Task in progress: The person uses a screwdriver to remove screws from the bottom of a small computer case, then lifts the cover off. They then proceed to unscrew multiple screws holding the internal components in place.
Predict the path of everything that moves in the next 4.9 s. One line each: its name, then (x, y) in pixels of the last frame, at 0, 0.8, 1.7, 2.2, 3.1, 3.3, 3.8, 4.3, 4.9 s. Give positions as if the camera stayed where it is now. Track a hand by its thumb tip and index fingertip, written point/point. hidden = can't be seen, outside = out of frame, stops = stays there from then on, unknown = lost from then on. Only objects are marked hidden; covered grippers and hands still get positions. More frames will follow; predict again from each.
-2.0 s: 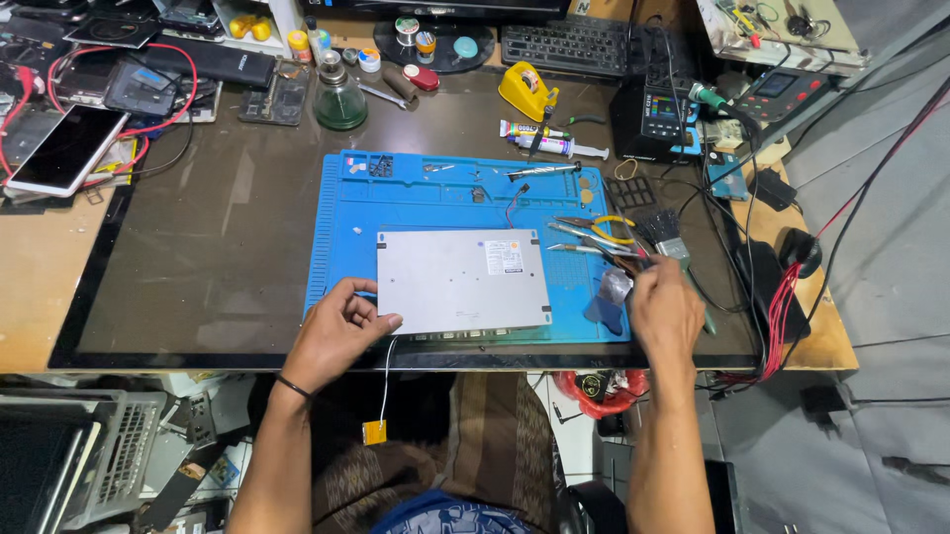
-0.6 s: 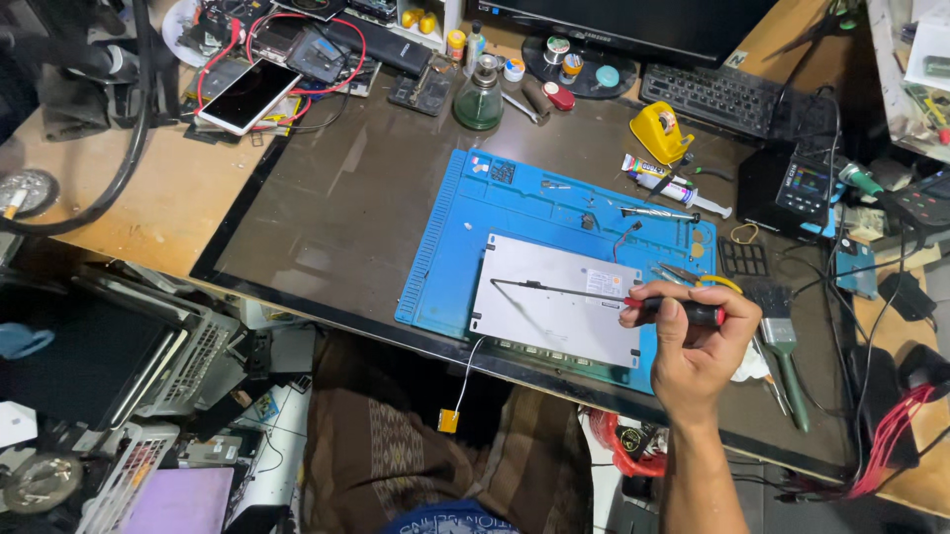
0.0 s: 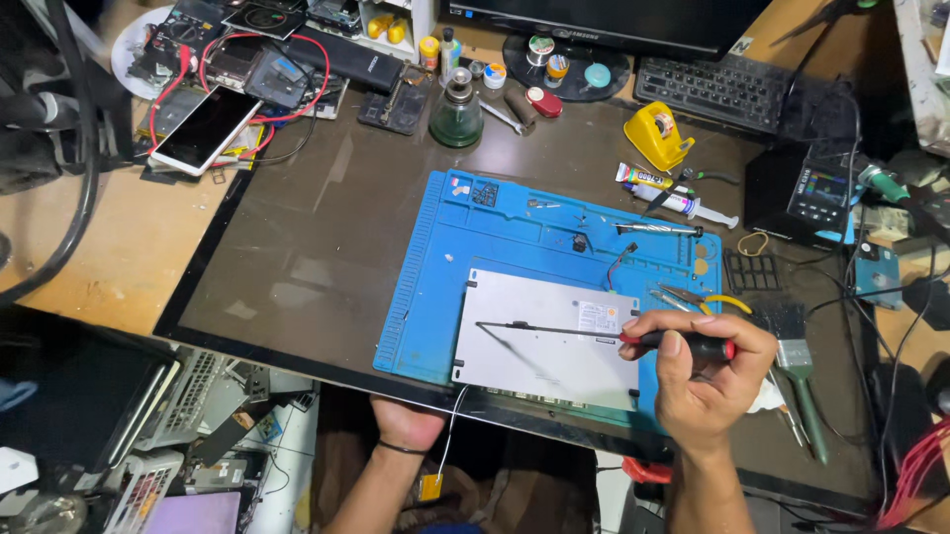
long screwdriver with red and black handle: (626, 338) (601, 319) (517, 249) (481, 283) (520, 289) (516, 299) (527, 279) (504, 308) (562, 295)
left hand: (417, 362)/(444, 370) (455, 366)/(475, 385) (474, 328)/(492, 293) (471, 328)/(481, 302) (482, 359)/(460, 288) (489, 368)/(464, 304) (472, 340)/(480, 301) (503, 330)/(479, 325) (479, 341)/(480, 322)
right hand: (675, 344)/(708, 342) (630, 322)/(660, 307) (519, 251)/(508, 231) (474, 251)/(492, 252) (530, 308)/(519, 275) (517, 291)/(548, 275) (494, 303)/(502, 256) (488, 290)/(491, 248) (570, 275)/(569, 263)

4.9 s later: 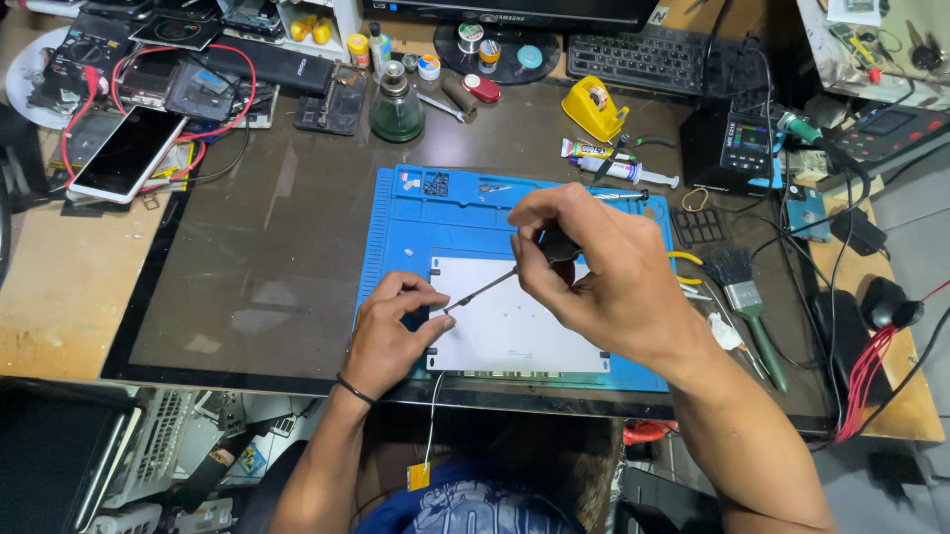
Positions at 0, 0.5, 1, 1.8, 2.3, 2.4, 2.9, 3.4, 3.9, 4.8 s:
long screwdriver with red and black handle: (522, 267) (618, 266) (752, 325) (783, 349) (764, 322) (758, 322) (698, 273) (706, 283) (715, 282) (707, 291)
left hand: (451, 328)/(449, 309) (452, 309)/(459, 302) (419, 230)/(422, 220) (457, 229)/(467, 216) (561, 337)/(578, 314) (570, 339)/(588, 314) (621, 319)/(630, 314) (545, 317)/(545, 286) (500, 327)/(499, 291) (537, 348)/(541, 307)
right hand: (529, 245)/(525, 233) (649, 242)/(669, 226) (808, 309)/(835, 313) (843, 335)/(874, 343) (809, 304)/(843, 296) (794, 310)/(829, 290) (688, 256)/(735, 245) (728, 288)/(729, 265) (714, 269)/(713, 236) (724, 281)/(723, 251)

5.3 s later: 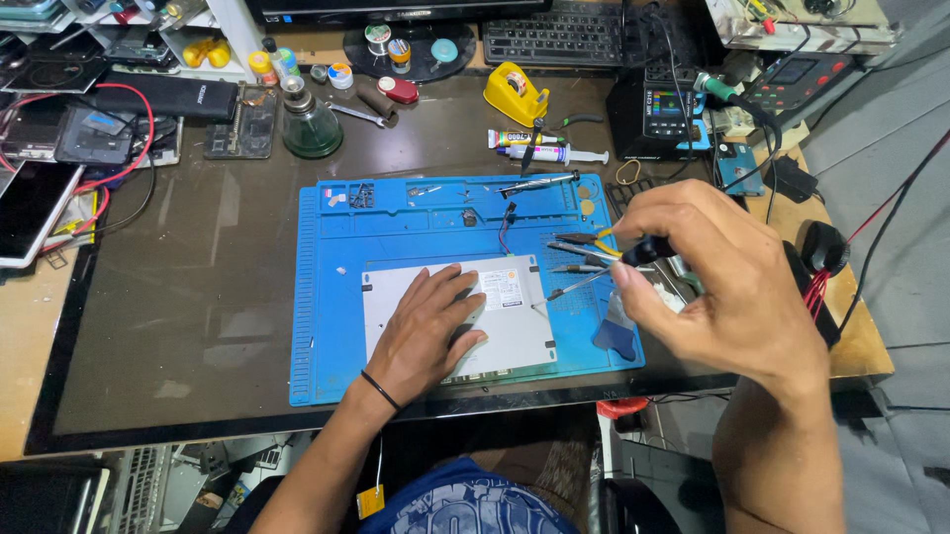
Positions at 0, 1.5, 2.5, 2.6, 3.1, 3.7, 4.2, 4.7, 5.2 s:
long screwdriver with red and black handle: (616, 264) (694, 253) (629, 236) (617, 219) (576, 191) (675, 292) (499, 250) (609, 209) (545, 239)
left hand: (483, 346)/(484, 307) (453, 282)/(449, 267) (395, 232)/(393, 231) (392, 235)/(393, 230) (362, 298)/(365, 277) (395, 378)/(386, 321) (384, 271)/(394, 263) (432, 375)/(408, 279) (458, 408)/(460, 289)
right hand: (629, 265)/(629, 244) (742, 239)/(799, 231) (687, 242)/(695, 253) (664, 219)/(675, 227) (614, 186)/(625, 194) (703, 308)/(715, 319) (532, 250)/(541, 243) (642, 223)/(634, 215) (575, 250)/(572, 246)

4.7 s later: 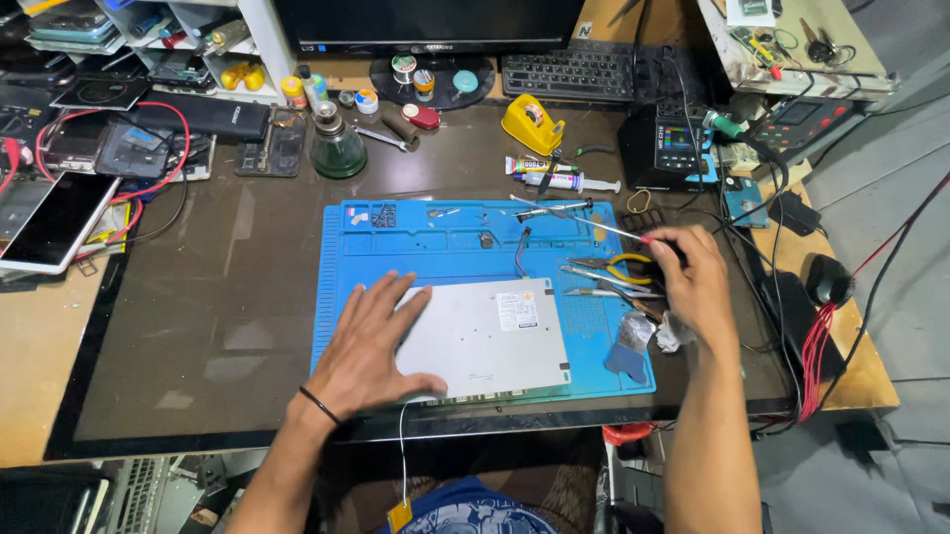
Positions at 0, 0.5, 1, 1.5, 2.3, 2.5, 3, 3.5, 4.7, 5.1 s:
long screwdriver with red and black handle: (623, 234) (560, 262) (512, 267) stops
silver metal cover plate: (478, 337) (478, 337) (478, 337) (469, 338) (472, 336) (473, 336) (474, 335) (408, 401) (247, 328) (252, 323)
left hand: (450, 390)/(428, 295) (474, 424)/(478, 307) (413, 342)/(387, 306) (396, 358)/(397, 371) (396, 358)/(396, 374) (399, 357)/(396, 373) (394, 355)/(392, 378) (330, 358)/(338, 317) (204, 307)/(208, 298) (215, 297)/(215, 289)
right hand: (656, 249)/(648, 241) (590, 273)/(587, 269) (564, 293)/(564, 296) (547, 338)/(562, 361) (543, 338)/(550, 359) (540, 337)/(545, 357) (549, 328)/(545, 343) (517, 413)/(515, 397) (556, 352)/(551, 327) (553, 354)/(549, 327)

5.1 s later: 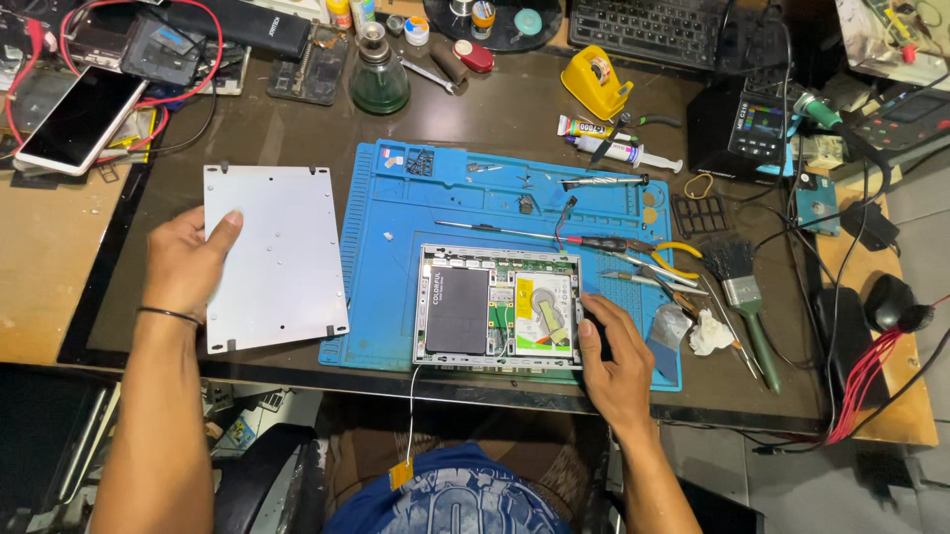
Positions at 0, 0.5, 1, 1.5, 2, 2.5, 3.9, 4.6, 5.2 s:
silver metal cover plate: (275, 257) (284, 254) (290, 240) (289, 236) (282, 244) stops
small computer case: (497, 309) (497, 309) (497, 309) (497, 309) (504, 323) (506, 333) (481, 339) (495, 337) (470, 314)
left hand: (239, 224)/(240, 215) (285, 235)/(210, 194) (316, 233)/(245, 176) (314, 236)/(260, 196) (407, 319)/(389, 304) (430, 348)/(418, 309) (552, 284)/(569, 256) (551, 262)/(565, 230) (397, 347)/(387, 303)
right hand: (586, 338)/(585, 308) (582, 339)/(583, 312) (570, 348)/(583, 309) (568, 296)/(570, 272) (496, 268)/(506, 272) (502, 275)/(499, 256) (475, 364)/(488, 350) (489, 353)/(514, 374) (524, 353)/(516, 358)

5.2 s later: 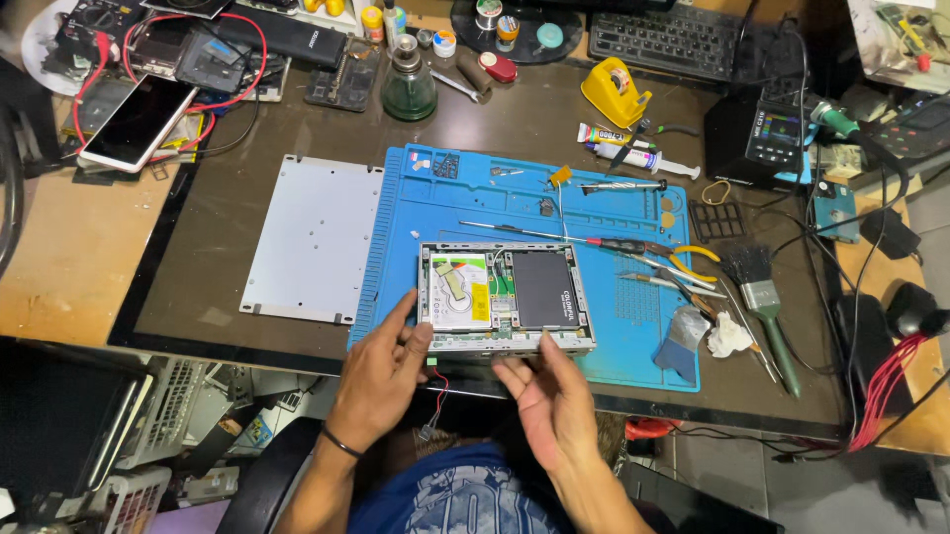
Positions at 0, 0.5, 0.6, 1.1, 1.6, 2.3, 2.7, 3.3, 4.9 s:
small computer case: (502, 297) (502, 288) (506, 292) (506, 273) (508, 264) (496, 295) (496, 301) (493, 301) (515, 299)
left hand: (425, 336)/(414, 297) (422, 316)/(420, 287) (420, 305)/(422, 288) (408, 262)/(429, 282) (407, 271)/(413, 253) (414, 360)/(416, 341) (411, 364)/(418, 352) (396, 302)/(413, 263) (428, 302)/(443, 269)
right hand: (546, 347)/(538, 352) (631, 333)/(600, 317) (620, 325)/(600, 306) (611, 300)/(601, 279) (606, 304)/(609, 281) (581, 380)/(576, 366) (593, 386)/(576, 366) (605, 323)/(587, 285) unknown

